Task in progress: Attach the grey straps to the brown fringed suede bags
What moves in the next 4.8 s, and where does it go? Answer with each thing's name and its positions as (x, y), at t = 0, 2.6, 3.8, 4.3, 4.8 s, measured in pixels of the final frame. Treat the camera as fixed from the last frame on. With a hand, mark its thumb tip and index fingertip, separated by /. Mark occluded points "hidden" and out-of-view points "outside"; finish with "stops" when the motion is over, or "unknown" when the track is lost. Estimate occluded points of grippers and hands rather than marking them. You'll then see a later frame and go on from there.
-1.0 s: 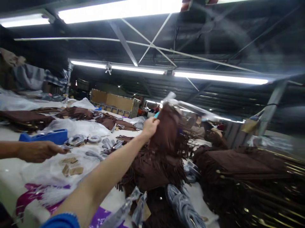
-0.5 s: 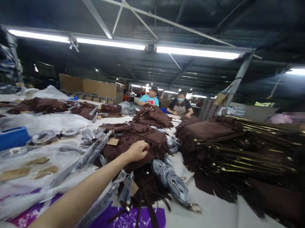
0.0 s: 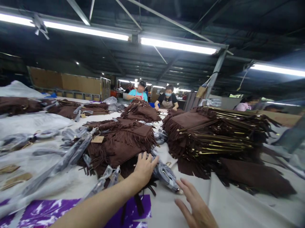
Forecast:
brown fringed suede bag: (125, 144) (121, 145) (118, 144) (117, 162) (101, 166)
bunch of grey straps: (166, 175) (175, 172) (189, 173) stops
left hand: (149, 173)/(157, 156) (117, 155)/(123, 156) (97, 162)/(100, 164) (87, 184)/(96, 174) (50, 206)/(55, 187)
right hand: (180, 199)/(176, 183) (183, 174)/(182, 166) (158, 158)/(158, 165) unknown

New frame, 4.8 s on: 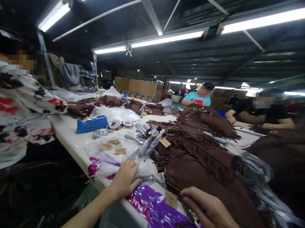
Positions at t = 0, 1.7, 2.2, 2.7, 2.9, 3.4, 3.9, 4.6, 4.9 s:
brown fringed suede bag: (207, 181) (229, 188) stops
left hand: (140, 181)/(140, 167) outside outside outside outside outside outside unknown

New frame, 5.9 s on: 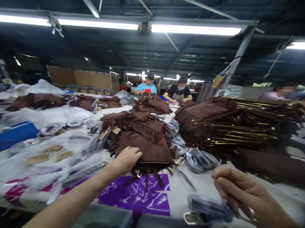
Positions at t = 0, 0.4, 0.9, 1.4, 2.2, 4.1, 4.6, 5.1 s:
brown fringed suede bag: (145, 144) (143, 139) (139, 138) (138, 138) (140, 143) (143, 139) (144, 145) (144, 147)
coiled grey strap with clasps: (210, 210) (186, 194) (151, 180) (142, 172) (149, 176) (154, 169) (149, 176) (151, 181)
left hand: (137, 163)/(143, 158) (135, 141)/(135, 145) (131, 140)/(129, 143) (128, 141)/(130, 136) (128, 151)/(129, 149) (149, 150)/(149, 156) (142, 156)/(141, 158) (142, 156)/(143, 151)
right hand: (215, 177)/(210, 179) (161, 169)/(163, 174) (133, 155)/(135, 158) (126, 150)/(132, 155) (132, 154)/(136, 158) (168, 143)/(164, 144) (144, 154)/(144, 153) (146, 159)/(146, 158)

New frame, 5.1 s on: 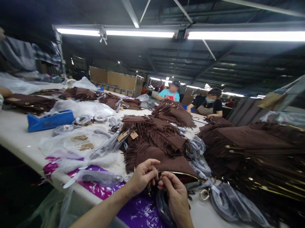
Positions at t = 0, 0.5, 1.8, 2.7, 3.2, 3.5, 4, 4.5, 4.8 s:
brown fringed suede bag: (163, 163) (163, 163) (162, 163) (163, 167) (161, 165) (164, 165) (165, 164) (164, 169) (162, 171)
coiled grey strap with clasps: (164, 206) (165, 206) (165, 206) (167, 210) (165, 208) (170, 203) (165, 180) hidden hidden
left hand: (158, 172)/(159, 165) (160, 178)/(161, 172) (157, 176)/(158, 173) (157, 179)/(159, 178) (158, 179)/(160, 178) (143, 178)/(150, 171) (149, 165)/(149, 169) (127, 174)/(134, 176) (126, 184)/(132, 181)
right hand: (163, 176)/(161, 175) (161, 176)/(158, 176) (160, 176)/(156, 179) (161, 176)/(159, 177) (160, 177)/(158, 181) (173, 225)/(171, 209) (177, 188)/(171, 182) (190, 211)/(180, 202) (159, 211)/(152, 209)

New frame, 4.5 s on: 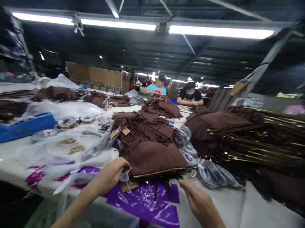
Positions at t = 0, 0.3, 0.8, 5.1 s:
left hand: (122, 169)/(129, 170) (122, 179)/(128, 175) (123, 160)/(126, 164) (178, 160)/(179, 160)
right hand: (181, 188)/(173, 183) (155, 194)/(149, 195) (198, 179)/(187, 167) (187, 170)/(177, 168)

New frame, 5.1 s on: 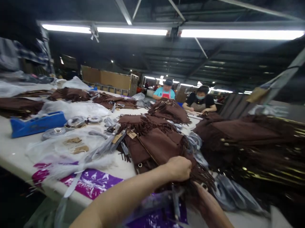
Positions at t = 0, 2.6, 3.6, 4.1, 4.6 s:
brown fringed suede bag: (164, 152) (166, 169) stops
left hand: (188, 173)/(189, 173) (95, 167)/(98, 169) (95, 167)/(101, 165) (159, 196)/(156, 209) (180, 212)/(186, 209)
right hand: (199, 186)/(187, 181) (128, 173)/(125, 176) (162, 147)/(160, 152) unknown

